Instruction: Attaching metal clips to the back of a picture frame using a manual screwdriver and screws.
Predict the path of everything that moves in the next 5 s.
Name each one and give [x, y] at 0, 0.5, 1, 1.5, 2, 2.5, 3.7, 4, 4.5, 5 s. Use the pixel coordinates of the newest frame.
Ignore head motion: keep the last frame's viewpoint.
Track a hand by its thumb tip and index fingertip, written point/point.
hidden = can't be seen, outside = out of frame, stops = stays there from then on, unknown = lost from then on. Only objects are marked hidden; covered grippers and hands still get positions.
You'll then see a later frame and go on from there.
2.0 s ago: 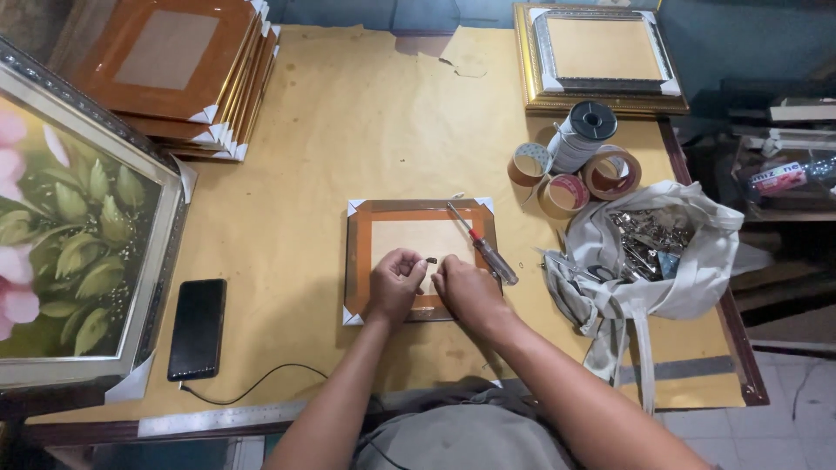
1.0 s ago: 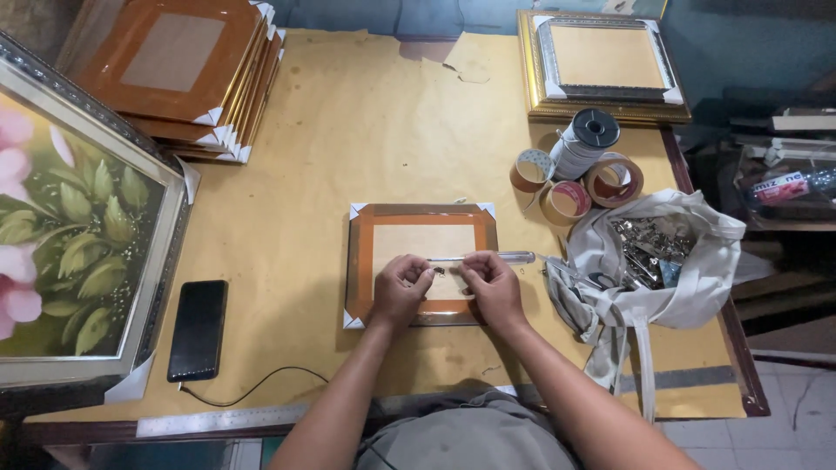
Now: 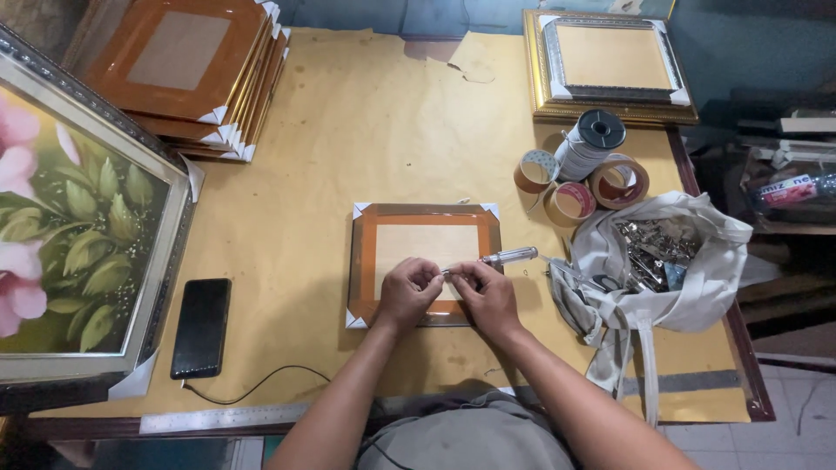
left hand: [441, 277]/[438, 275] [444, 276]/[444, 271] [443, 276]/[443, 270] [443, 275]/[443, 269] [447, 277]/[448, 270] [447, 280]/[451, 268] [428, 267]/[428, 261] [428, 268]/[428, 262] [434, 271]/[437, 263] [441, 278]/[446, 270]

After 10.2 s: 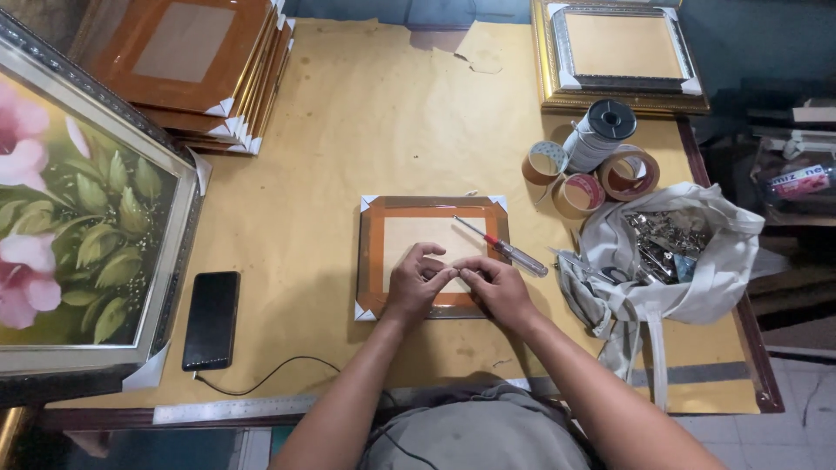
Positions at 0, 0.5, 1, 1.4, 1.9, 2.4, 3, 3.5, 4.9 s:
small metal hanger clip: [457, 270] [460, 273] [458, 273] [455, 274] [456, 274] [456, 270] [455, 269] [513, 269] [513, 269]
left hand: [453, 271]/[443, 253] [460, 283]/[444, 251] [455, 282]/[440, 241] [450, 277]/[431, 253] [449, 277]/[433, 257] [449, 277]/[433, 257] [441, 269]/[436, 269] [464, 275]/[469, 270] [457, 261]/[460, 265]
right hand: [464, 267]/[457, 261] [464, 272]/[462, 274] [461, 272]/[461, 274] [460, 274]/[460, 277] [460, 276]/[463, 279] [459, 272]/[465, 278] [463, 270]/[458, 269] [559, 237]/[552, 229] [708, 240]/[687, 240]

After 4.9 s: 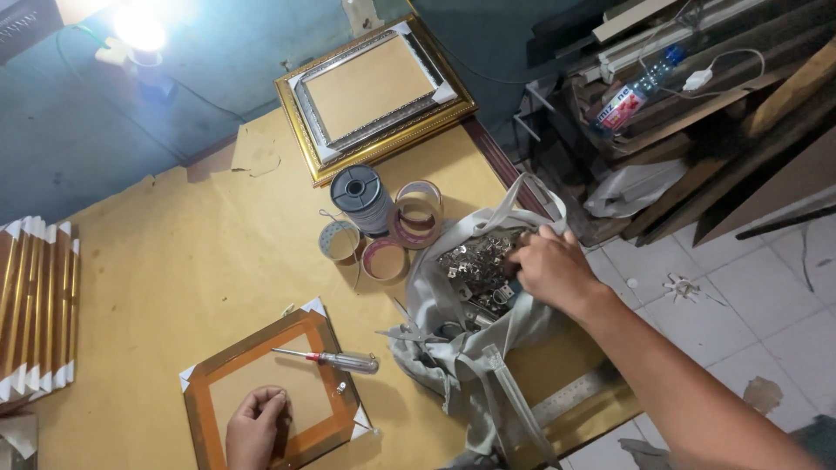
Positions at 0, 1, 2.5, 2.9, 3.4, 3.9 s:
left hand: [281, 397]/[287, 398] [275, 388]/[275, 388] stops
right hand: [526, 268]/[511, 272] [540, 267]/[523, 271] [518, 244]/[522, 249] [492, 244]/[506, 247] [516, 248]/[506, 256] [508, 244]/[493, 237]

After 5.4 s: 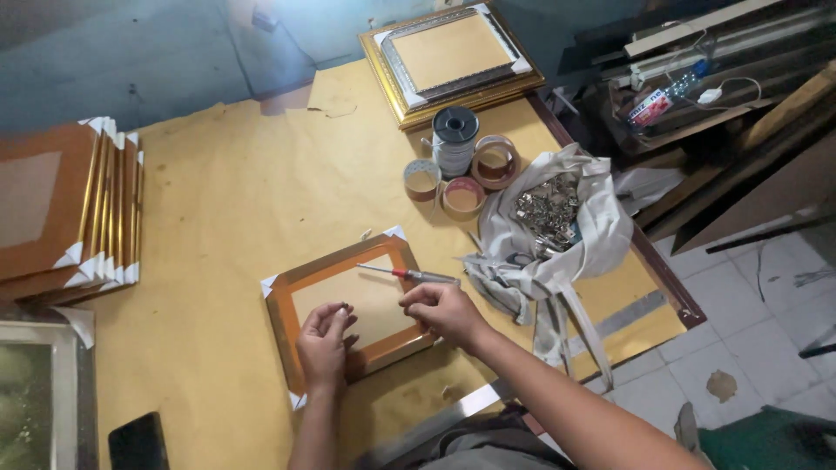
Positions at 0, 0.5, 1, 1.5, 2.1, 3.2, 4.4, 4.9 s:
small metal hanger clip: [404, 305] [353, 316] [344, 321] [343, 322] [347, 320] [351, 317] [340, 315] [342, 315]
left hand: [344, 310]/[342, 307] [354, 323]/[350, 315] [346, 328]/[344, 320] [340, 329]/[342, 320] [340, 329]/[342, 322] [350, 326]/[349, 320] [338, 323]/[339, 318] [337, 323]/[339, 317]
right hand: [408, 309]/[401, 308] [360, 315]/[358, 307] [351, 330]/[346, 324] [351, 329]/[346, 322] [350, 326]/[348, 318] [352, 322]/[354, 318] [360, 328]/[352, 314] [350, 313]/[352, 320]

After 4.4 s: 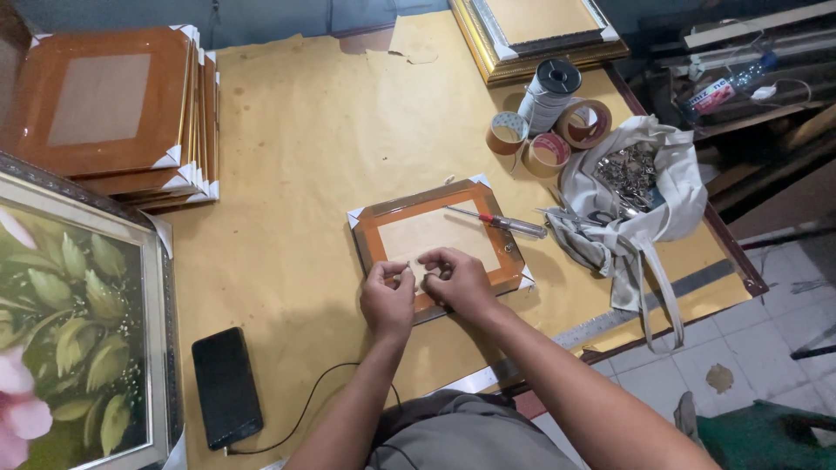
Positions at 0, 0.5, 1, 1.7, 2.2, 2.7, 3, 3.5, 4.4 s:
right hand: [432, 277]/[423, 264] [424, 261]/[424, 268] [429, 273]/[421, 264] stops

